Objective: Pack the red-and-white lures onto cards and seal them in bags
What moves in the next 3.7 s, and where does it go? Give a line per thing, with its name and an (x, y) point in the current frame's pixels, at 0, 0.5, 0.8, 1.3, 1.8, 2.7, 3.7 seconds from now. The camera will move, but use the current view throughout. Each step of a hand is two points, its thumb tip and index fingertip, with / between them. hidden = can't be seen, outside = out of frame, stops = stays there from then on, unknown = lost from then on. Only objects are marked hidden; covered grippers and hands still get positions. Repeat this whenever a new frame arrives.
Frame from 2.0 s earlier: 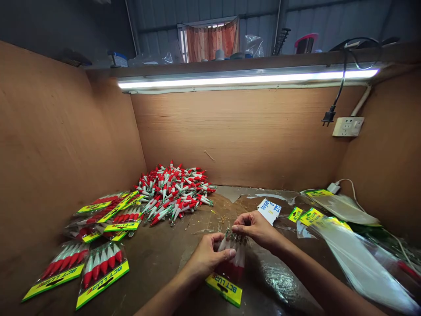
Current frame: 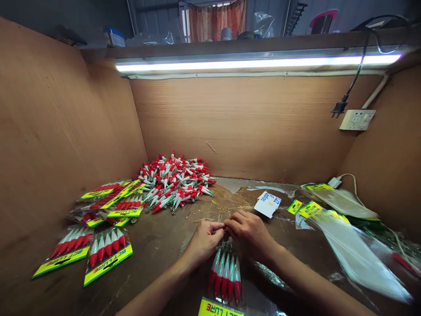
bagged lure pack with yellow header: (224, 277) (230, 275) (232, 255) (262, 283) (255, 282) (252, 281) (254, 291)
left hand: (226, 232)/(233, 239) (230, 228)/(234, 230) (219, 214)/(224, 210) (250, 220)/(254, 218) (254, 233)/(255, 242) (253, 237)/(253, 240) (251, 271)/(253, 252)
right hand: (229, 228)/(229, 230) (239, 212)/(236, 214) (297, 186)/(292, 191) (276, 232)/(266, 226) (264, 235)/(260, 241) (262, 240)/(258, 242) (265, 257)/(258, 258)

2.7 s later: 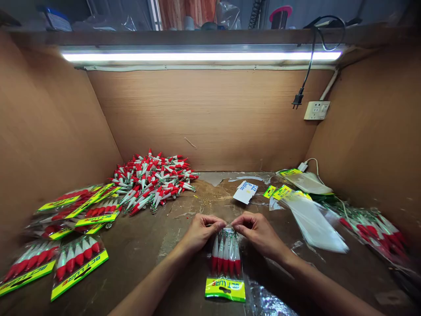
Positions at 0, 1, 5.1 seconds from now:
left hand: (226, 225)/(228, 227) (226, 255)/(228, 238) unknown
right hand: (235, 225)/(232, 228) (238, 240)/(232, 242) unknown

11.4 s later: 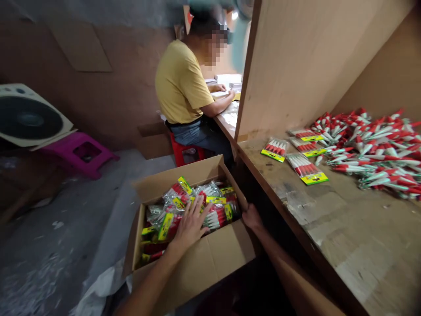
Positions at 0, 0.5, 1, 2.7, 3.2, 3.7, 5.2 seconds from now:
bunch of bagged lure packs: (187, 213) (189, 214) (221, 200) stops
small stack of bagged lure packs: (293, 158) (293, 158) (286, 147) (289, 134) (268, 142) (187, 205) (211, 202)
bagged lure pack with yellow header: (306, 135) (306, 135) (306, 135) (298, 135) (303, 129) (215, 202) hidden
left hand: (205, 226)/(212, 203) (212, 225)/(223, 209) (275, 146)/(266, 129) unknown
right hand: (246, 212)/(240, 205) (246, 218)/(251, 219) (291, 164)/(307, 155) (298, 138)/(307, 128) (307, 132)/(309, 113) (227, 207)/(220, 206) (264, 189)/(260, 158)

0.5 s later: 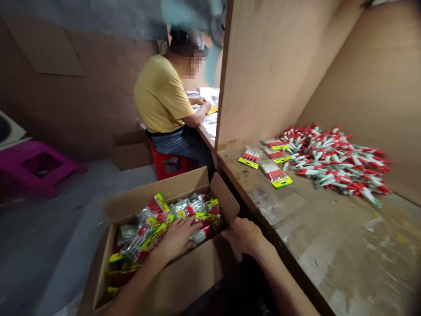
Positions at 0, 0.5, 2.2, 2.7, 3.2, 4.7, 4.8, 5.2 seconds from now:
bunch of bagged lure packs: (168, 226) (195, 207) (195, 207) (195, 207) (195, 207) (195, 207) (195, 207) hidden
small stack of bagged lure packs: (264, 166) (259, 158) (262, 146) (242, 154) (166, 218) (188, 211) (188, 211) hidden
bagged lure pack with yellow header: (275, 144) (275, 144) (269, 147) (271, 143) (196, 213) hidden hidden hidden
left hand: (194, 238)/(205, 220) (251, 156)/(243, 142) unknown
right hand: (226, 226)/(231, 227) (264, 173)/(277, 164) (270, 150)/(276, 141) (273, 145)/(274, 129) (209, 217)/(201, 217) (238, 196)/(233, 168) unknown

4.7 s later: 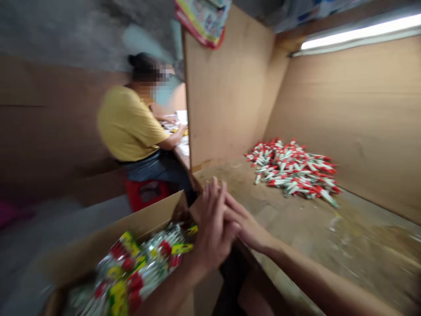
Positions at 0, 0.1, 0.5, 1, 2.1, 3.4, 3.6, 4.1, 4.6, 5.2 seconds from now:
white card sleeve with blue lettering: hidden outside outside outside (360, 249) (370, 254) (375, 255) (368, 259) (367, 233) (375, 248)
red-and-white lure: hidden hidden hidden hidden hidden outside outside (417, 263) (406, 252) (415, 269)
left hand: (238, 227)/(229, 192) (310, 264)/(309, 213) outside outside (360, 259)/(363, 229) (379, 267)/(408, 239) (385, 269)/(411, 239) (388, 280)/outside (377, 247)/(399, 217) (384, 262)/(406, 229)

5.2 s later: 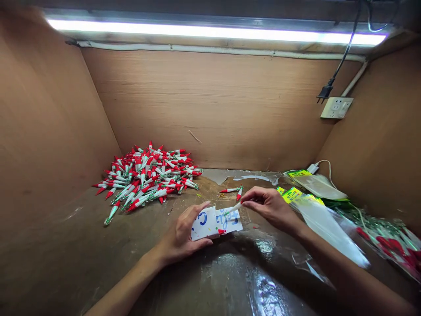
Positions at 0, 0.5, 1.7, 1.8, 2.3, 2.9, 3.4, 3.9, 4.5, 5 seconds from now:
white card sleeve with blue lettering: (214, 222) (219, 236) (218, 230) (220, 231) (220, 235) (215, 227) (211, 221) (207, 224) (213, 237) (218, 243)
red-and-white lure: (220, 232) (226, 244) (224, 236) (225, 238) (225, 244) (221, 234) (219, 230) (218, 232) (219, 246) (223, 255)
red-and-white lure: (232, 209) (227, 235) (223, 228) (224, 230) (224, 238) (219, 228) (217, 224) (216, 227) (217, 241) (221, 249)
red-and-white lure: (230, 190) (230, 190) (230, 215) (228, 216) (224, 228) (218, 219) (217, 218) (217, 226) (217, 236) (221, 240)
red-and-white lure: (239, 195) (239, 195) (239, 195) (239, 195) (237, 197) (234, 201) (222, 209) (216, 218) (216, 230) (220, 234)
red-and-white lure: hidden hidden hidden hidden hidden hidden hidden hidden (176, 189) (196, 176)
left hand: (210, 240)/(210, 203) (214, 258)/(219, 213) (212, 250)/(215, 209) (212, 252)/(216, 210) (211, 257)/(218, 213) (210, 246)/(211, 207) (207, 240)/(208, 202) (208, 245)/(208, 203) (210, 259)/(213, 225) (213, 269)/(216, 227)
right hand: (246, 200)/(243, 201) (232, 223)/(228, 225) (241, 214)/(239, 211) (235, 219)/(231, 218) (239, 197)/(235, 197) (247, 201)/(245, 198) (235, 210)/(234, 207) (217, 215)/(215, 220) (178, 189)/(180, 189) (200, 183)/(201, 188)

